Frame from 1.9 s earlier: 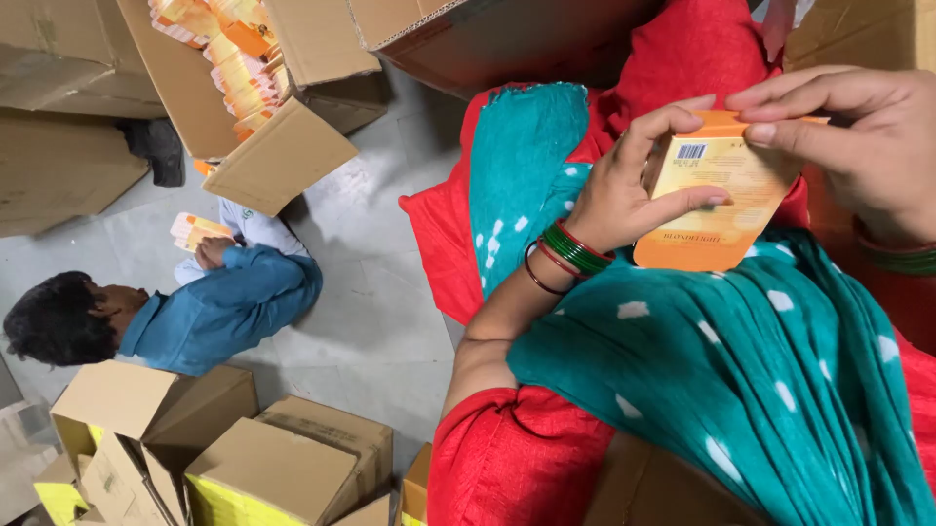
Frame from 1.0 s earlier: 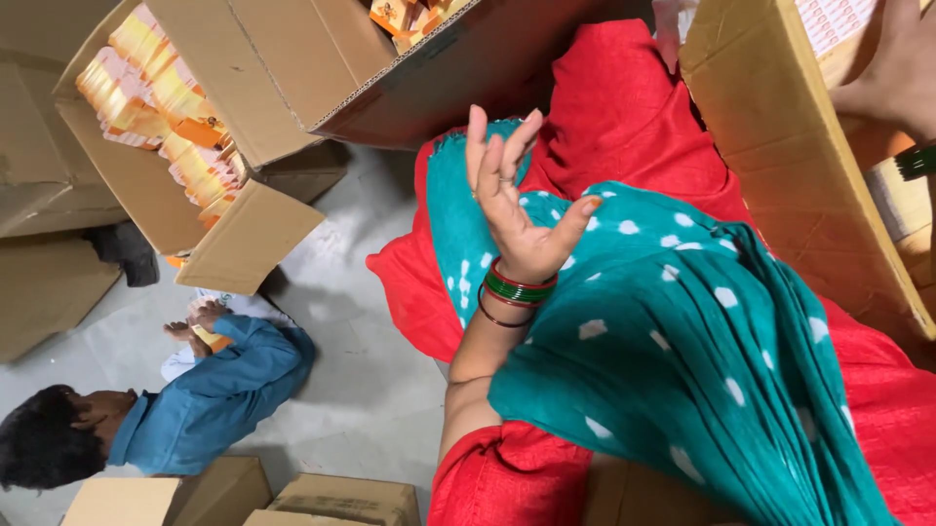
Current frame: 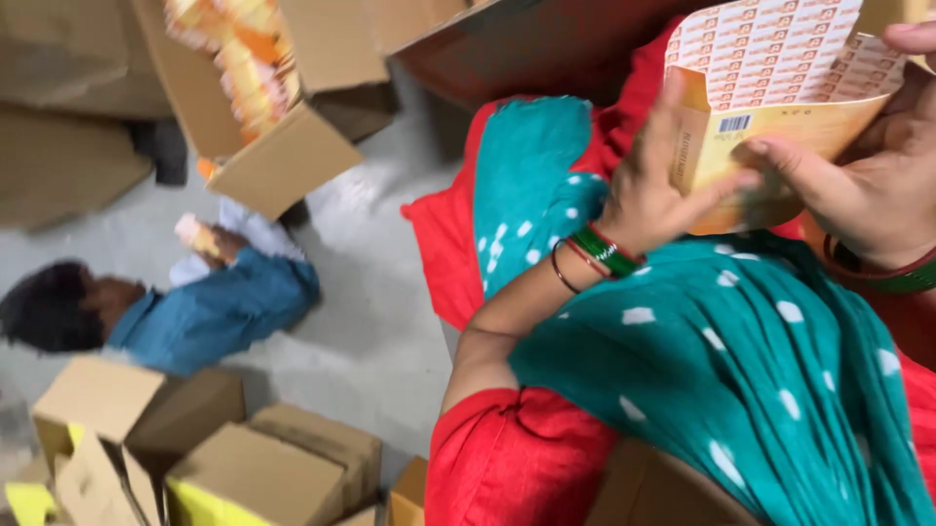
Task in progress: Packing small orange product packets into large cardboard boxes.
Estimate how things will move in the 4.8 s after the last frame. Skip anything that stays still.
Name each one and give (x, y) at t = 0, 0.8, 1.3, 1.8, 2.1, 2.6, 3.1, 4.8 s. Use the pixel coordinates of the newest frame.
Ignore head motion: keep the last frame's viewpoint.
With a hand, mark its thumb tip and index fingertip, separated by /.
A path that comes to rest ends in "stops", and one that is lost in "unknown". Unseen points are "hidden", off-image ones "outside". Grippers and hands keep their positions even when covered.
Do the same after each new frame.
small orange product carton: (775, 129) (698, 197) (704, 207) (695, 205) hidden hidden hidden hidden
small orange product carton: hidden hidden hidden hidden hidden outside (809, 110) hidden
left hand: (753, 209)/(692, 87) (686, 178)/(621, 90) (710, 210)/(686, 126) (695, 196)/(665, 150) (702, 249)/(591, 133) (701, 179)/(632, 84) (730, 199)/(670, 91) (692, 223)/(597, 104)
right hand: (749, 139)/(811, 53) (752, 147)/(769, 128) (758, 138)/(758, 130) (765, 141)/(756, 125) (793, 149)/(803, 120) (931, 198)/outside (807, 134)/(865, 40) unknown

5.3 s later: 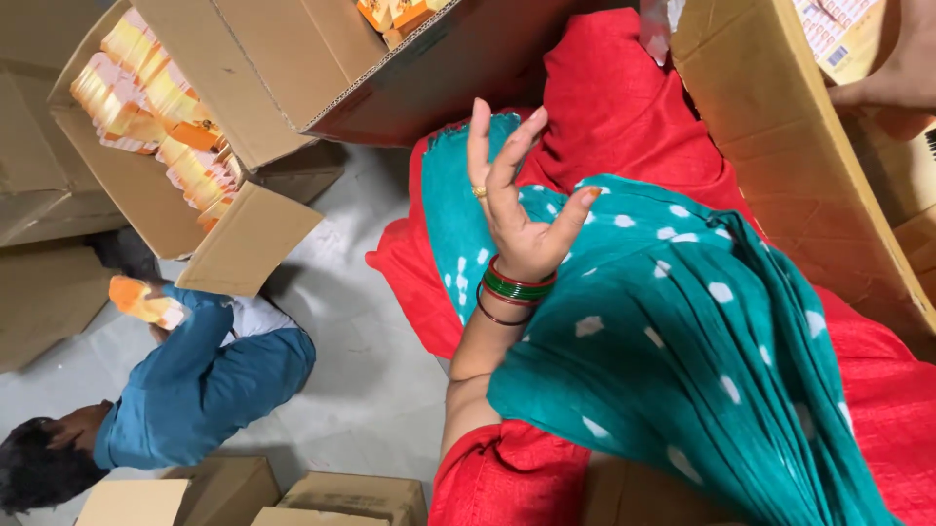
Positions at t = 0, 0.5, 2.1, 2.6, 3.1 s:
left hand: (595, 186)/(520, 132) (637, 197)/(552, 117) (615, 240)/(513, 142) (585, 197)/(487, 136) (647, 202)/(575, 123)

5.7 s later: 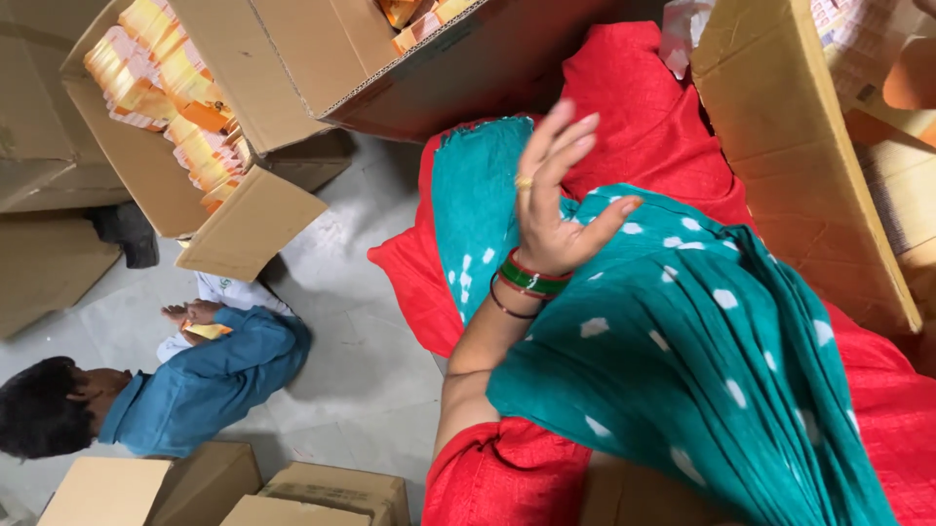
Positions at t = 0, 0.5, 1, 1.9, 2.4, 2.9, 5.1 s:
small orange product carton: hidden (631, 174) (624, 206) hidden hidden hidden hidden
left hand: (640, 203)/(580, 140) (629, 193)/(553, 109) (608, 184)/(553, 135) (602, 256)/(476, 177) (594, 212)/(509, 141) (684, 214)/(625, 111) (611, 202)/(547, 143)

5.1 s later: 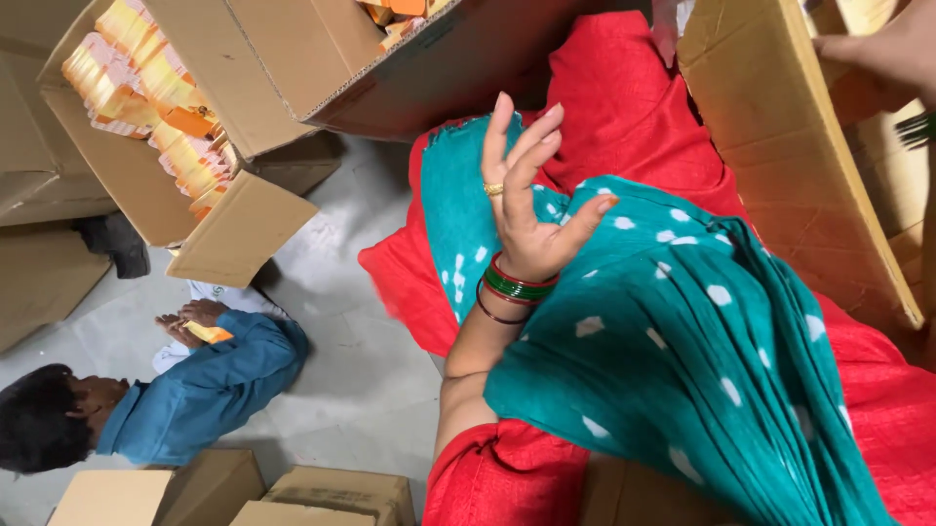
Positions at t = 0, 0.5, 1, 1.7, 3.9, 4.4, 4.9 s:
small orange product carton: hidden hidden (655, 146) (620, 185) hidden hidden hidden
left hand: (612, 192)/(545, 134) (618, 188)/(571, 137) (651, 210)/(548, 107) (634, 192)/(557, 131) (584, 177)/(484, 136) (595, 176)/(533, 130) (643, 190)/(544, 104)

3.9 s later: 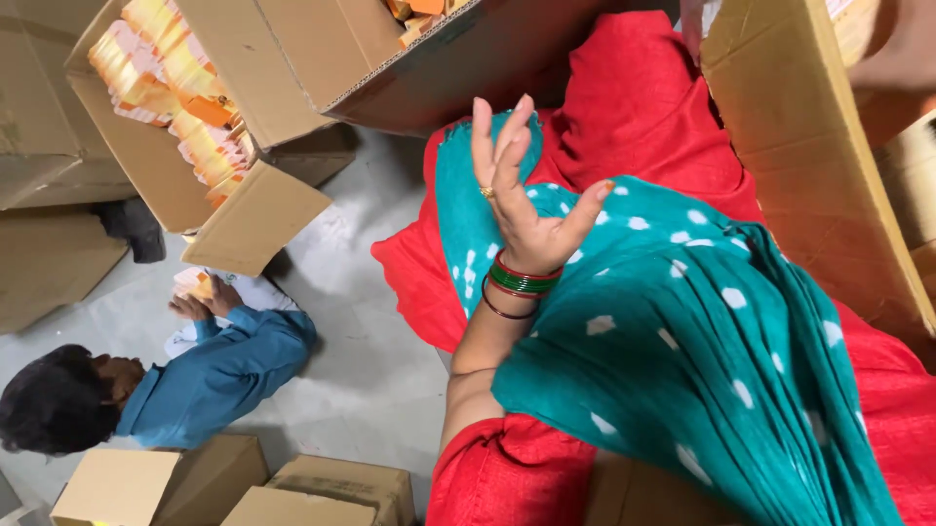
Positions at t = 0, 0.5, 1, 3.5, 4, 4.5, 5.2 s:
small orange product carton: hidden hidden hidden hidden (894, 49) (670, 131) (646, 159)
left hand: (609, 178)/(513, 132) (619, 178)/(561, 128) (669, 194)/(573, 102) (594, 215)/(472, 149) (604, 183)/(523, 124) (705, 245)/(675, 112) (615, 171)/(538, 89)

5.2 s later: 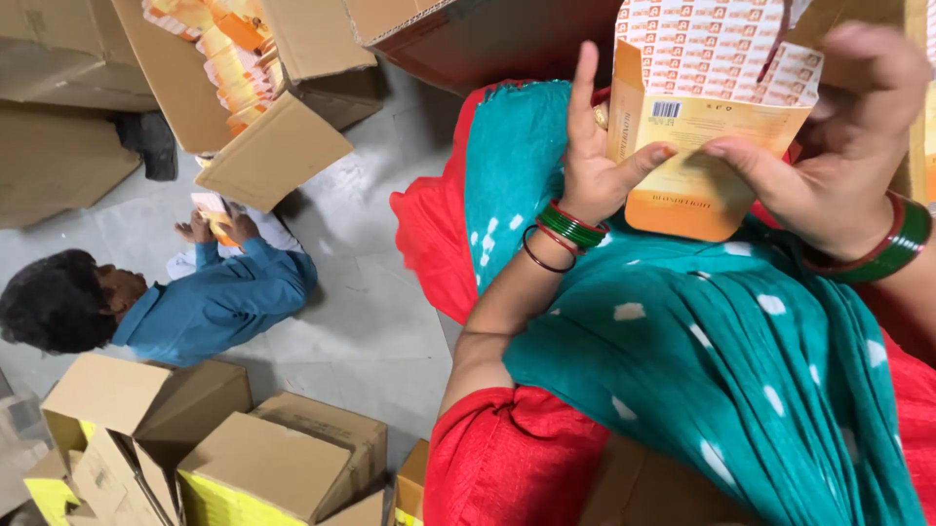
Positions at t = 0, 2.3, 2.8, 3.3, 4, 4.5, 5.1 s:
small orange product carton: hidden hidden hidden outside (709, 130) (680, 153) (692, 170)
left hand: (668, 149)/(601, 49) (632, 190)/(539, 92) (670, 164)/(620, 86) (703, 168)/(693, 103) (706, 180)/(610, 71) (693, 182)/(637, 93) (704, 193)/(650, 118)

